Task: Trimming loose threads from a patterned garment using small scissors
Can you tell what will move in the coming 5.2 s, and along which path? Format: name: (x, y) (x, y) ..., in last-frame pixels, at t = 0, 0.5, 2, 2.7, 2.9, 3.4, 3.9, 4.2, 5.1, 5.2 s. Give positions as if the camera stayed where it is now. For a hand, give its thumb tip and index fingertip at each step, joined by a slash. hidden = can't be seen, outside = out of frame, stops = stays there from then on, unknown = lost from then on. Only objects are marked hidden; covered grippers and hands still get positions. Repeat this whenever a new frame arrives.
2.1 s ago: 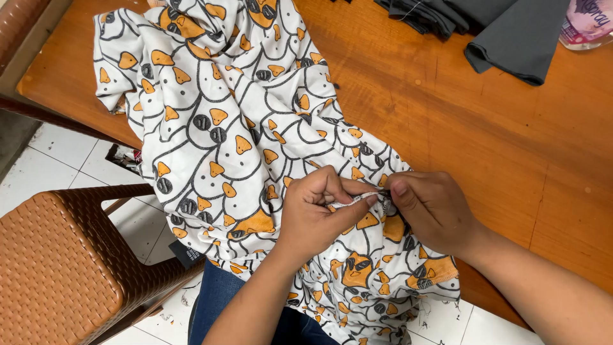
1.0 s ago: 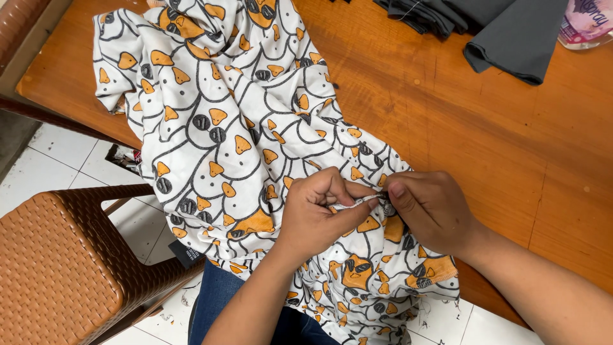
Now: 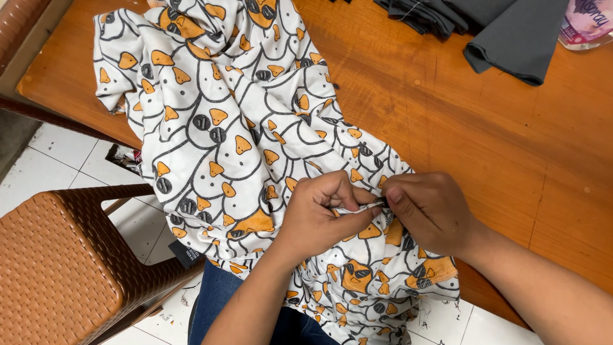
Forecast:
right hand: (392, 178)/(401, 219) (395, 176)/(403, 218) (387, 187)/(391, 216) (387, 191)/(384, 215) (386, 193)/(388, 216) (388, 191)/(388, 217) (382, 191)/(400, 222) (386, 190)/(395, 221) (383, 192)/(403, 223) (383, 192)/(402, 223)

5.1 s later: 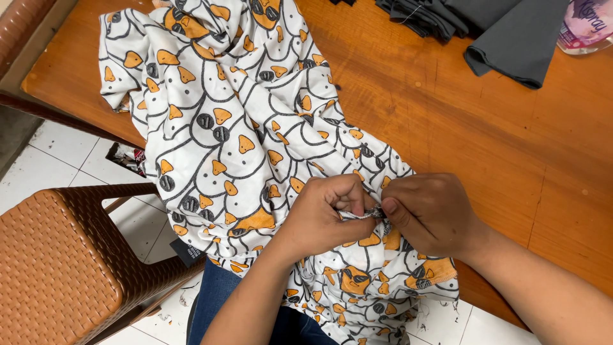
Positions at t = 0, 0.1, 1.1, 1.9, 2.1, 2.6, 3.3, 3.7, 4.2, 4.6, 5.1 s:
white duck-print garment: (271, 163) (271, 162) (271, 162) (271, 162) (271, 162) (272, 163) (273, 163) (273, 163) (269, 170) (316, 147) (339, 141)
small black thread scissors: (379, 210) (379, 210) (377, 212) (376, 212) (376, 212) (377, 214) (390, 200) (416, 207) (410, 216) (461, 119) (540, 102)
left hand: (376, 220)/(363, 215) (376, 221)/(362, 215) (378, 225)/(364, 217) (377, 224)/(365, 217) (376, 224)/(365, 218) (378, 225)/(366, 218) (380, 222)/(367, 216) (371, 211)/(374, 178) (336, 174)/(335, 142) outside/(276, 332) (280, 196)/(277, 182)
right hand: (384, 192)/(403, 222) (384, 191)/(402, 223) (382, 195)/(399, 222) (381, 196)/(393, 219) (381, 196)/(392, 220) (382, 196)/(400, 222) (400, 177)/(398, 210) (399, 250)/(373, 179) (368, 232)/(367, 207) (459, 132)/(457, 107) (544, 101)/(547, 109)

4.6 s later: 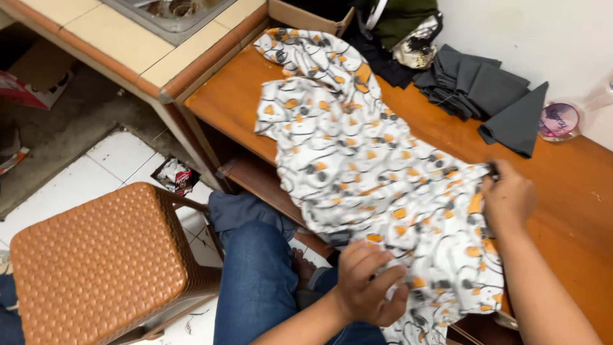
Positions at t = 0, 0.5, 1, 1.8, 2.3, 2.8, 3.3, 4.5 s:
white duck-print garment: (383, 177) (402, 175) stops
small black thread scissors: (492, 172) (544, 173) (543, 181) (541, 180) (540, 179) (538, 179) (539, 178) (565, 169)
left hand: (401, 287)/(398, 265) (335, 218)/(332, 207) (344, 211)/(338, 202) (313, 198)/(309, 199) (313, 210)/(295, 193) (312, 214)/(298, 192) (312, 212)/(298, 191) (315, 175)/(309, 171)
right hand: (491, 180)/(489, 164) (547, 172)/(550, 179) (543, 190)/(544, 184) (541, 188)/(543, 184) (538, 187)/(539, 181) (537, 187)/(538, 186) (538, 187)/(539, 188) (564, 165)/(557, 165)

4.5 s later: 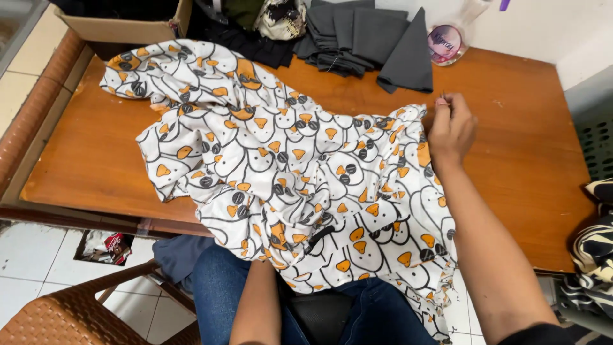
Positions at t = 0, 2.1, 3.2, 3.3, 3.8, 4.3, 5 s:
white duck-print garment: (306, 172) (306, 172) (311, 181) (310, 179) (315, 189) stops
right hand: (443, 101)/(439, 101) (466, 97)/(443, 106) (454, 99)/(434, 109) (452, 98)/(432, 110) (447, 99)/(428, 111) (445, 99)/(426, 112) (430, 103)/(436, 127)

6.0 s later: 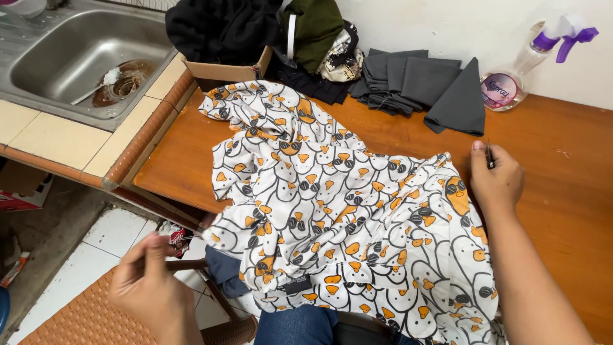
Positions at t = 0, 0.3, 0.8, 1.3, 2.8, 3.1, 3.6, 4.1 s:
white duck-print garment: (350, 211) (345, 216) (336, 210) (336, 208) (335, 212) stops
small black thread scissors: (489, 156) (490, 155) (374, 296) (374, 312) hidden hidden hidden hidden
left hand: (156, 233)/(155, 235) (122, 258)/(133, 259) (352, 329)/(347, 335) outside/(334, 342) (333, 340)/outside stops
right hand: (478, 144)/(475, 159) (482, 143)/(481, 162) (354, 294)/(344, 300) (345, 316)/(339, 324) (335, 327)/(330, 312) (333, 327)/(331, 311) (336, 323)/(331, 309) (338, 322)/(335, 310)

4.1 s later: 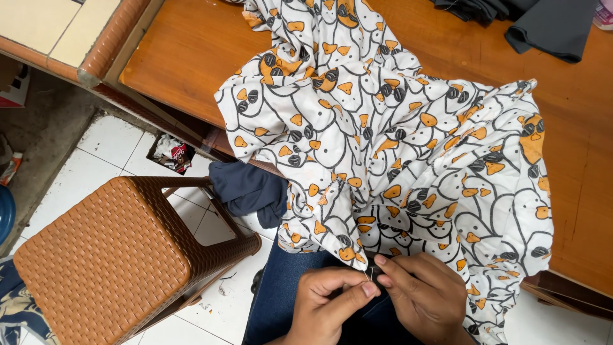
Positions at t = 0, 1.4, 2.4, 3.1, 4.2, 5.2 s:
white duck-print garment: (381, 144) (380, 146) (378, 146) (380, 143) (381, 147) (448, 128)
small black thread scissors: hidden hidden hidden (414, 275) (455, 310) outside
left hand: (376, 287)/(378, 291) (371, 287)/(375, 298) (374, 287)/(376, 299) (203, 226)/(233, 212) (381, 319)/(401, 298) (368, 17)/outside
right hand: (380, 271)/(379, 259) (376, 275)/(374, 262) (373, 269)/(370, 258) (396, 277)/(397, 263) (415, 294)/(449, 303) outside

